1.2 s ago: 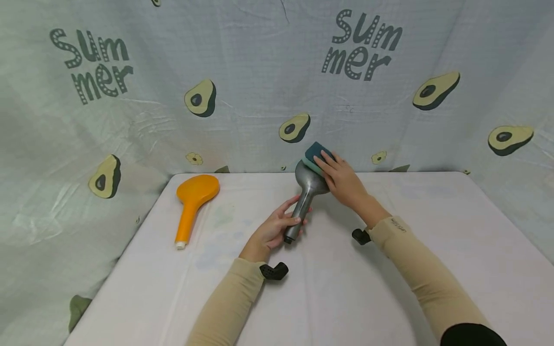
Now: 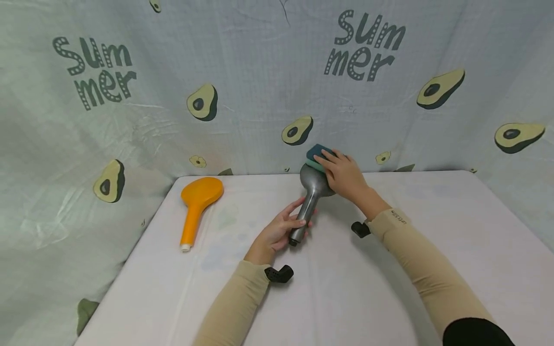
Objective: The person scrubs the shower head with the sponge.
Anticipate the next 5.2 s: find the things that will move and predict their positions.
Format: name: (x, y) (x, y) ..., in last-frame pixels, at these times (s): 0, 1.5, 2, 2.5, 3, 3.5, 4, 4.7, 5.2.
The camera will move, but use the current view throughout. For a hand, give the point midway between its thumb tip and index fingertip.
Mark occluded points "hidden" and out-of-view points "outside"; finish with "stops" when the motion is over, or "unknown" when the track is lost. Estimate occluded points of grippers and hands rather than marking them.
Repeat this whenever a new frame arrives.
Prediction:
gray shower head: (312, 197) (305, 193) (300, 194) (307, 192) (303, 191) (299, 200) (302, 192) stops
green and blue sponge: (319, 159) (324, 168) (304, 176) (330, 161) (324, 171) (311, 184) (335, 163) (339, 161) (322, 174)
left hand: (302, 209) (296, 206) (293, 203) stops
right hand: (315, 164) (322, 176) (307, 188) (328, 172) (324, 188) (315, 198) (333, 179) (338, 171) (326, 188)

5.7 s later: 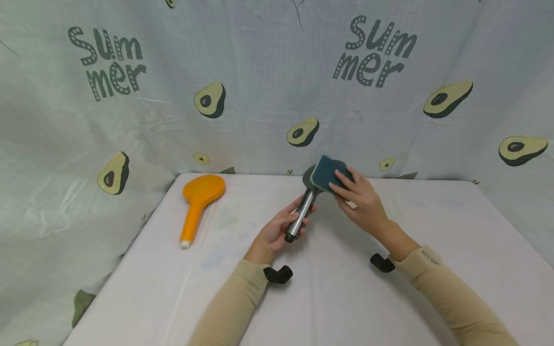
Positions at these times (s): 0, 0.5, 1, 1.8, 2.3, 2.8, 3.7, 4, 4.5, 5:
gray shower head: (311, 195) (311, 194) (308, 201) (316, 198) (320, 201) (321, 200) (321, 201) (318, 207) (322, 205) (324, 199)
green and blue sponge: (328, 176) (346, 166) (323, 185) (345, 174) (337, 172) (327, 173) (326, 165) (310, 176) (316, 170) (322, 160)
left hand: (300, 205) (301, 203) (301, 204) (305, 208) (309, 210) (309, 211) (310, 212) (311, 212) (312, 212) (314, 209)
right hand: (330, 189) (344, 181) (324, 199) (344, 188) (337, 181) (323, 182) (320, 174) (308, 187) (311, 183) (319, 175)

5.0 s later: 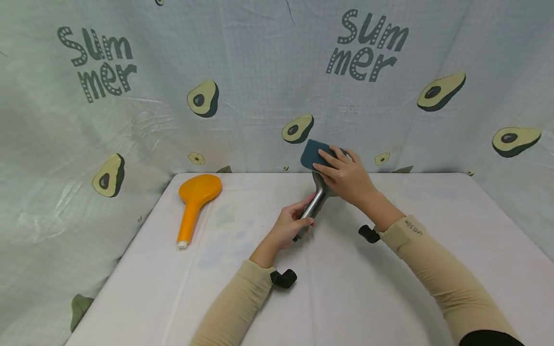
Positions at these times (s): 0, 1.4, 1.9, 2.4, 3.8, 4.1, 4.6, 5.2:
gray shower head: (319, 196) (327, 191) (322, 201) (332, 191) (332, 194) (336, 199) (315, 190) (309, 187)
green and blue sponge: (317, 157) (332, 150) (316, 175) (353, 148) (363, 161) (364, 159) (357, 163) (346, 163)
left hand: (310, 206) (313, 210) (313, 210) (315, 212) (315, 211) (315, 212) (302, 199) (295, 194)
right hand: (314, 172) (329, 165) (319, 187) (347, 157) (366, 155) (368, 153) (361, 161) (344, 175)

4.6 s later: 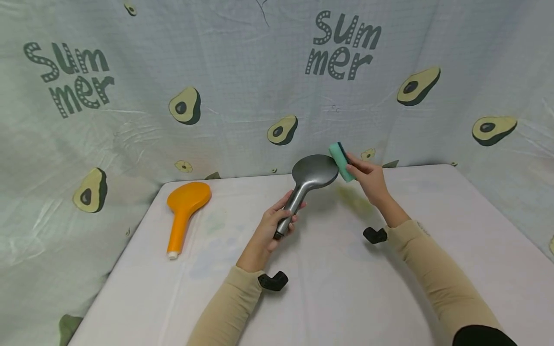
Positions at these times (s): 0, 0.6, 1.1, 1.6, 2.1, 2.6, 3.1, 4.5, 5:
gray shower head: (301, 190) (295, 188) (294, 190) (297, 193) (309, 194) (314, 195) (308, 203) (286, 186) (287, 189)
green and blue sponge: (341, 161) (329, 162) (313, 173) (311, 179) (318, 166) (331, 155) (304, 179) (332, 175) (326, 175)
left hand: (289, 201) (282, 196) (282, 195) (288, 199) (298, 204) (302, 208) (301, 208) (283, 199) (284, 200)
right hand: (345, 159) (328, 174) (315, 188) (311, 192) (316, 177) (325, 161) (305, 194) (333, 174) (328, 175)

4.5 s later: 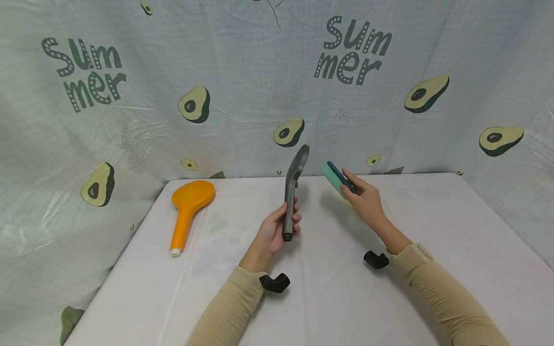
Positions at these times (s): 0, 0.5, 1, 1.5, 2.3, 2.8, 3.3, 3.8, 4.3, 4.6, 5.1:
gray shower head: (292, 187) (293, 191) (294, 190) (295, 194) (299, 198) (297, 197) (297, 198) (295, 199) (297, 198) (293, 202) (297, 198)
green and blue sponge: (338, 179) (332, 178) (321, 171) (314, 172) (314, 169) (314, 166) (313, 163) (294, 172) (305, 162) (286, 173) (316, 158)
right hand: (339, 177) (333, 178) (322, 175) (311, 181) (308, 181) (307, 177) (306, 171) (290, 180) (297, 172) (282, 184) (307, 166)

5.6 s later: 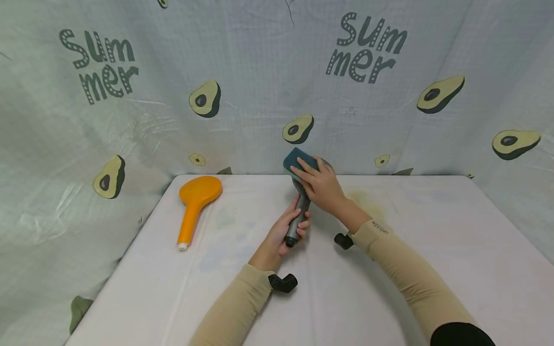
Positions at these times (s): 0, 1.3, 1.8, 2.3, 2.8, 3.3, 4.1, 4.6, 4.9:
gray shower head: (304, 199) (299, 199) (301, 191) (300, 196) (299, 190) (293, 192) (290, 190) (294, 189) (295, 190)
green and blue sponge: (299, 164) (290, 167) (323, 155) (295, 163) (326, 156) (301, 175) (306, 177) (322, 160) (311, 168)
left hand: (297, 200) (294, 197) (292, 196) (293, 197) (290, 196) stops
right hand: (293, 174) (286, 178) (315, 161) (290, 173) (319, 160) (296, 183) (302, 189) (317, 169) (305, 180)

